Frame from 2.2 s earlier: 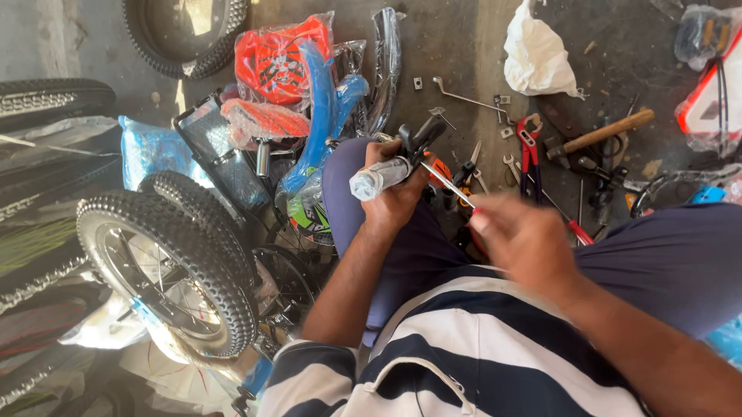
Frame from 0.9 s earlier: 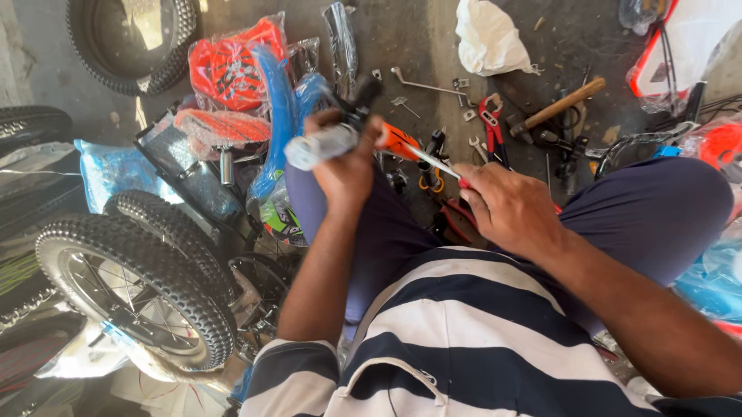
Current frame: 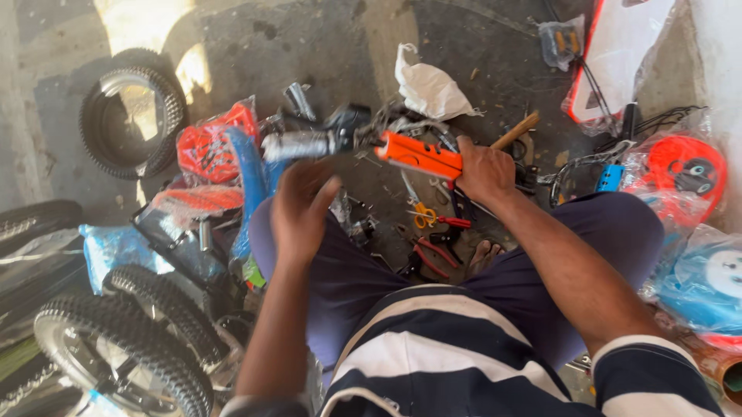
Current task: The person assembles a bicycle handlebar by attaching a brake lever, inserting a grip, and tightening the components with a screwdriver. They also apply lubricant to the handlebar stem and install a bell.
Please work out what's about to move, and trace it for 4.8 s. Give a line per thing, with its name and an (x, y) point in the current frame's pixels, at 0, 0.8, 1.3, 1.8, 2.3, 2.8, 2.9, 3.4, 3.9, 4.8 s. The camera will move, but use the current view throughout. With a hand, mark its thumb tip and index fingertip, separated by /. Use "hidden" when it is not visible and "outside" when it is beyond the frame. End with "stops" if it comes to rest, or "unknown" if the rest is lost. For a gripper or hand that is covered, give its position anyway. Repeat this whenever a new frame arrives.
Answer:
handlebar with orange pad: (417, 151) (483, 105) (480, 114) (477, 124) stops
handlebar with blue pad: (607, 178) (607, 178) (607, 178) (607, 178) (607, 178) (598, 193) (609, 179) (654, 162) (670, 154) (554, 184)
left hand: (328, 188)/(312, 170) (307, 335)/(305, 340) (296, 314)/(301, 316) (230, 252)/(230, 227) (392, 232)/(387, 209) (386, 228)/(377, 208) (386, 226)/(377, 208) (388, 225)/(377, 209) (389, 227)/(379, 210) (461, 259)/(456, 224)
right hand: (457, 170)/(466, 146) (506, 148)/(543, 112) (465, 183)/(483, 168) (416, 237)/(425, 221) (510, 197)/(522, 192) (548, 186)/(557, 187) (556, 182)/(567, 184) (619, 157)/(616, 160) (606, 162)/(621, 166) (484, 181)/(489, 165)

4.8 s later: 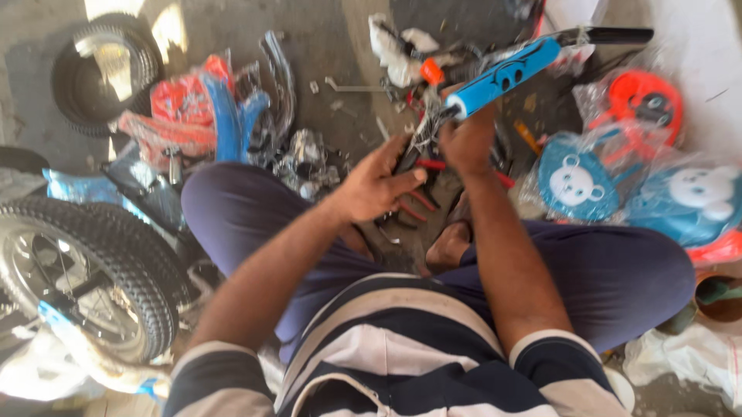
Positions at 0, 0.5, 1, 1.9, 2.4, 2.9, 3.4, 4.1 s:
handlebar with blue pad: (501, 79) (419, 88) (342, 105) (321, 79) (288, 85) (300, 80) (317, 85) (317, 85)
black brake lever: (387, 216) (387, 216) (387, 216) (390, 238) (396, 174) (450, 133) (482, 148) (467, 147)
left hand: (419, 173)/(418, 145) (333, 131)/(329, 107) (394, 169)/(402, 111) (363, 98)/(354, 79) (370, 105)/(353, 103) (387, 126)/(364, 125) (397, 138)/(380, 131) (395, 137)/(377, 132)
right hand: (452, 114)/(456, 95) (502, 92)/(485, 68) (364, 114)/(387, 66) (389, 234)/(386, 227) (403, 166)/(400, 165) (465, 115)/(430, 122) (509, 111)/(463, 140) (497, 123)/(444, 123)

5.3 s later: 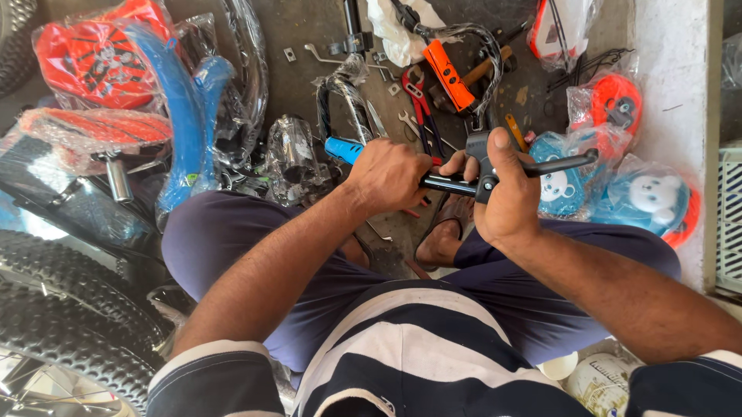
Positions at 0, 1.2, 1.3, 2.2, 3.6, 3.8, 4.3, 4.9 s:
handlebar with blue pad: (350, 145) (352, 50) (345, 54) (401, 118) (367, 125) stops
black brake lever: (496, 168) (347, 56) (342, 54) (416, 85) (442, 167) hidden hidden hidden
pink-red handlebar grip: (541, 147) (541, 147) (541, 147) hidden hidden (540, 86) (420, 114) (415, 169)
left hand: (421, 190)/(419, 178) (282, 11)/outside (308, 26)/outside (428, 101)/(420, 70) (431, 190)/(436, 170) (456, 186)/(449, 167) (465, 120)/(462, 118) (446, 180)/(431, 166)
right hand: (498, 139)/(475, 165) (356, 79)/(351, 52) (350, 86)/(345, 61) (410, 188)/(420, 151) (534, 142)/(540, 140) (549, 86)/(562, 84) (486, 163)/(480, 142) (558, 136)/(572, 125)

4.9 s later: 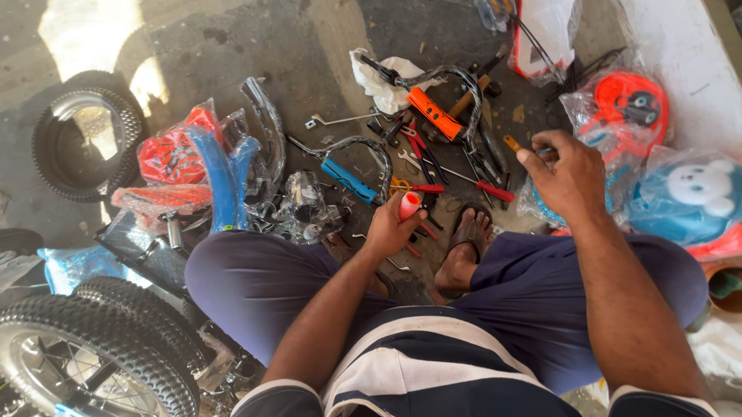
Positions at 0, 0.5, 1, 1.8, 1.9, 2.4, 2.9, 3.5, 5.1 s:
handlebar with orange pad: (437, 112) (437, 112) (437, 112) (437, 112) (437, 112) (437, 112) (497, 119) (295, 157) (260, 152)
handlebar with blue pad: (349, 177) (349, 177) (349, 177) (354, 170) (353, 170) (355, 172) (348, 176) (297, 202) (297, 202)
pink-red handlebar grip: (409, 205) (409, 211) (419, 221) (413, 268) stops
grey plastic-wrapped grip: hidden hidden hidden hidden hidden hidden (504, 150) (390, 251) (418, 210)
left hand: (424, 213)/(411, 202) (411, 224)/(405, 199) (419, 236)/(412, 218) (409, 240)/(404, 217) (410, 240)/(406, 217) (405, 219)/(401, 209) (403, 204)/(396, 198) (337, 163)/(357, 151) (251, 124)/(260, 134)
right hand: (520, 156)/(536, 143) (518, 156)/(534, 144) (509, 167)/(526, 154) (501, 161)/(500, 150) (498, 164)/(496, 150) (501, 165)/(494, 160) (503, 125)/(486, 129) (381, 223)/(366, 219) (415, 221)/(415, 202)

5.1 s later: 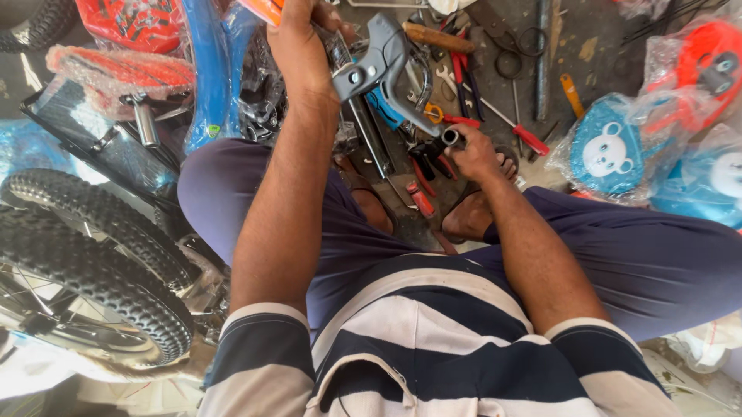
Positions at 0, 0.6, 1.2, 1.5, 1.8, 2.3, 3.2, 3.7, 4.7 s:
handlebar with orange pad: (313, 35) (261, 10) outside outside (194, 1) (187, 3) outside (450, 45) (450, 45)
pink-red handlebar grip: (421, 200) (419, 185) (445, 131) (490, 137) (468, 138) (464, 141) (585, 95) (521, 116) (464, 86)
right hand: (447, 151)/(451, 130) (412, 191)/(414, 184) (451, 146)/(450, 134) (463, 163)/(478, 128) (439, 156)/(461, 125) (431, 154)/(457, 123) (596, 97)/(610, 79) (542, 126)/(551, 101) (494, 141)/(496, 139)

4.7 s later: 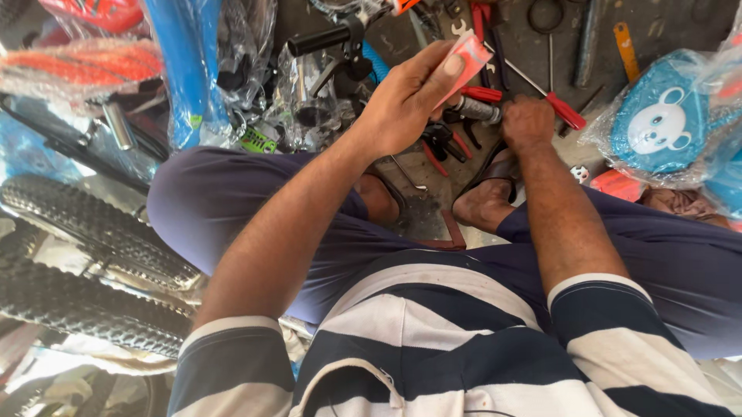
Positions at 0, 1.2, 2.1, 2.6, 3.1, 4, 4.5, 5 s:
pink-red handlebar grip: (461, 65) (505, 161) (507, 127) (492, 137) (494, 155) (507, 194) (505, 162) (520, 143)
left hand: (455, 63)/(472, 49) (493, 178)/(509, 139) (516, 151)/(521, 112) (488, 156)/(497, 76) (514, 180)/(522, 156) (504, 216)/(525, 192) (476, 179)/(505, 157) (499, 175)/(503, 132)
right hand: (508, 115)/(511, 113) (498, 204)/(538, 119) (721, 165)/(625, 120) (510, 253)/(525, 142) (499, 200)/(519, 189) (702, 203)/(556, 194) (558, 252)/(525, 149) (514, 139)/(511, 118)

